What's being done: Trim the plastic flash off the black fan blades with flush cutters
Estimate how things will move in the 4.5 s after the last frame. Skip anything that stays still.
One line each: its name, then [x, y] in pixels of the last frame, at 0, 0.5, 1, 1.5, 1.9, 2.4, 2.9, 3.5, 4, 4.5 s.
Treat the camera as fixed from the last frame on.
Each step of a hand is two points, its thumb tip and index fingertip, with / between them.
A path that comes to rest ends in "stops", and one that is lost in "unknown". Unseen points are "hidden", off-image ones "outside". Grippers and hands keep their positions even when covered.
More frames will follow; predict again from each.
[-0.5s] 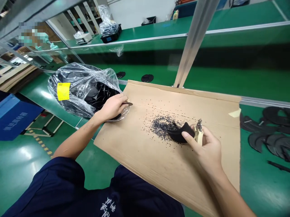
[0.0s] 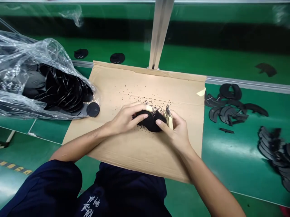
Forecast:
flush cutters with pale yellow handles: [169, 118] [163, 118] [165, 119] [165, 119] [163, 123] [165, 126] [164, 127] [164, 127] [164, 127] [158, 123]
curved black fan blade: [153, 123] [147, 123] [148, 122] [148, 121] [149, 124] [144, 119] [144, 119] [145, 120] [142, 121] [140, 118]
left hand: [149, 114]/[151, 110] [149, 121]/[154, 112] [148, 119]/[153, 109] [150, 118]/[152, 114] [151, 123]/[154, 119] [151, 124]/[153, 114] [148, 124]/[153, 115] [149, 126]/[153, 117] [150, 127]/[151, 119] [147, 124]/[149, 116]
right hand: [155, 118]/[160, 115] [150, 120]/[153, 119] [151, 118]/[156, 118] [151, 119]/[156, 117] [151, 121]/[156, 119] [153, 123]/[156, 122] [152, 124]/[154, 123] [151, 124]/[154, 124] [152, 124]/[154, 122] [157, 120]/[152, 116]

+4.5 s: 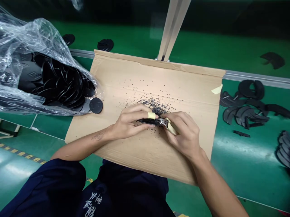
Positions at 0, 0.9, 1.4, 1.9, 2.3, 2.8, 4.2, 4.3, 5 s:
flush cutters with pale yellow handles: [167, 125] [168, 124] [173, 120] [169, 139] [172, 123] [170, 126] [173, 119] [172, 120] [167, 124]
curved black fan blade: [150, 122] [147, 122] [146, 115] [153, 122] [155, 123] [156, 128] [139, 90] [136, 65] [135, 51]
left hand: [155, 125]/[158, 117] [155, 127]/[158, 119] [154, 119]/[156, 112] [147, 116]/[156, 116] [149, 121]/[158, 117] [149, 121]/[160, 120] [135, 74]/[138, 87] [134, 50]/[135, 61] [142, 44]/[139, 42]
right hand: [166, 121]/[160, 117] [170, 121]/[163, 119] [165, 119]/[163, 115] [163, 129]/[161, 128] [171, 118]/[166, 114] [170, 120]/[164, 115] [174, 117]/[169, 112] [173, 118]/[169, 113] [168, 123]/[167, 121]

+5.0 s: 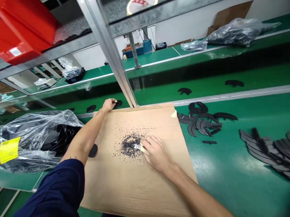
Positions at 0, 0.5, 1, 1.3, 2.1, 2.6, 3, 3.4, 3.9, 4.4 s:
flush cutters with pale yellow handles: [141, 148] [138, 151] [140, 148] [156, 141] [146, 135] [142, 140] [138, 143] [138, 145] stops
curved black fan blade: [117, 104] [110, 105] stops
curved black fan blade: [184, 91] [184, 91] [174, 97] [152, 110] [136, 142] [132, 152] [128, 153] [130, 153] [125, 151] [124, 151]
small black plastic disc: [93, 151] [93, 151] [93, 151] [93, 151] [92, 142] [131, 142] hidden hidden hidden hidden
left hand: [117, 102]/[116, 101] [166, 106]/[165, 105] [173, 96]/[174, 96] [150, 105]/[148, 108] [92, 145]/[94, 140] [132, 141]/[131, 135] [126, 144]/[131, 141] [128, 144]/[132, 144] [127, 146]/[129, 144] [126, 146]/[129, 144]
right hand: [144, 148]/[140, 145] [143, 150]/[141, 148] [145, 147]/[143, 146] [149, 138]/[150, 128] [134, 136]/[141, 135] [131, 142]/[138, 142] [126, 146]/[134, 147] stops

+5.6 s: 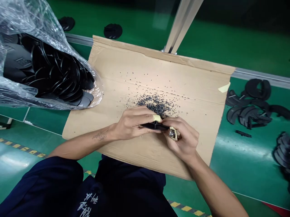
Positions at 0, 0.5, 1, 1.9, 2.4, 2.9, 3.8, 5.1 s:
flush cutters with pale yellow handles: [173, 133] [174, 132] [177, 134] [172, 124] [172, 127] [172, 120] [176, 124] [177, 122]
curved black fan blade: [154, 127] [156, 125] [153, 137] [155, 122] [156, 125] [154, 117] [161, 125] [162, 131]
left hand: [160, 128]/[162, 121] [160, 131]/[163, 122] [160, 133]/[159, 130] [158, 123]/[165, 117] [158, 127]/[164, 121] [158, 119]/[162, 112] [152, 119]/[164, 117] [156, 127]/[169, 122]
right hand: [162, 128]/[160, 126] [161, 128]/[161, 128] [160, 131]/[161, 128] [169, 120]/[165, 115] [171, 119]/[168, 117] [175, 116]/[170, 112] [176, 118]/[171, 114] [176, 118]/[170, 115]

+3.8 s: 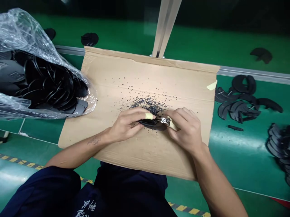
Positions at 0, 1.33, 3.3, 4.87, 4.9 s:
curved black fan blade: [153, 124] [154, 130] hidden hidden hidden
small black plastic disc: hidden hidden hidden [61, 85] [68, 85]
left hand: [144, 119]/[155, 116] [148, 127]/[159, 121] outside [41, 69]/[45, 74] [50, 72]/[54, 74]

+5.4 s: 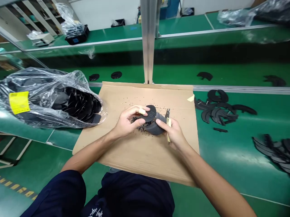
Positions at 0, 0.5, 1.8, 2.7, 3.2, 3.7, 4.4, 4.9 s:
flush cutters with pale yellow handles: [169, 122] [167, 125] [162, 121] [164, 123] [161, 126] [159, 128] [160, 125] [157, 125]
curved black fan blade: [155, 126] [152, 127] [149, 124] [147, 124] [147, 124] [147, 125] [145, 124] [142, 123]
small black plastic disc: [150, 113] [146, 121] hidden hidden hidden hidden hidden hidden
left hand: [147, 118]/[146, 116] [147, 125]/[148, 114] [149, 121]/[150, 116] [148, 121]/[147, 123] [150, 126]/[151, 118] [148, 125]/[150, 120] [147, 126]/[152, 118] [146, 125]/[150, 119]
right hand: [155, 118]/[154, 116] [155, 123]/[155, 122] [149, 119]/[154, 123] [151, 122]/[154, 121] [151, 125]/[149, 123] [150, 127]/[148, 124] [148, 124]/[149, 124] [155, 123]/[151, 121]

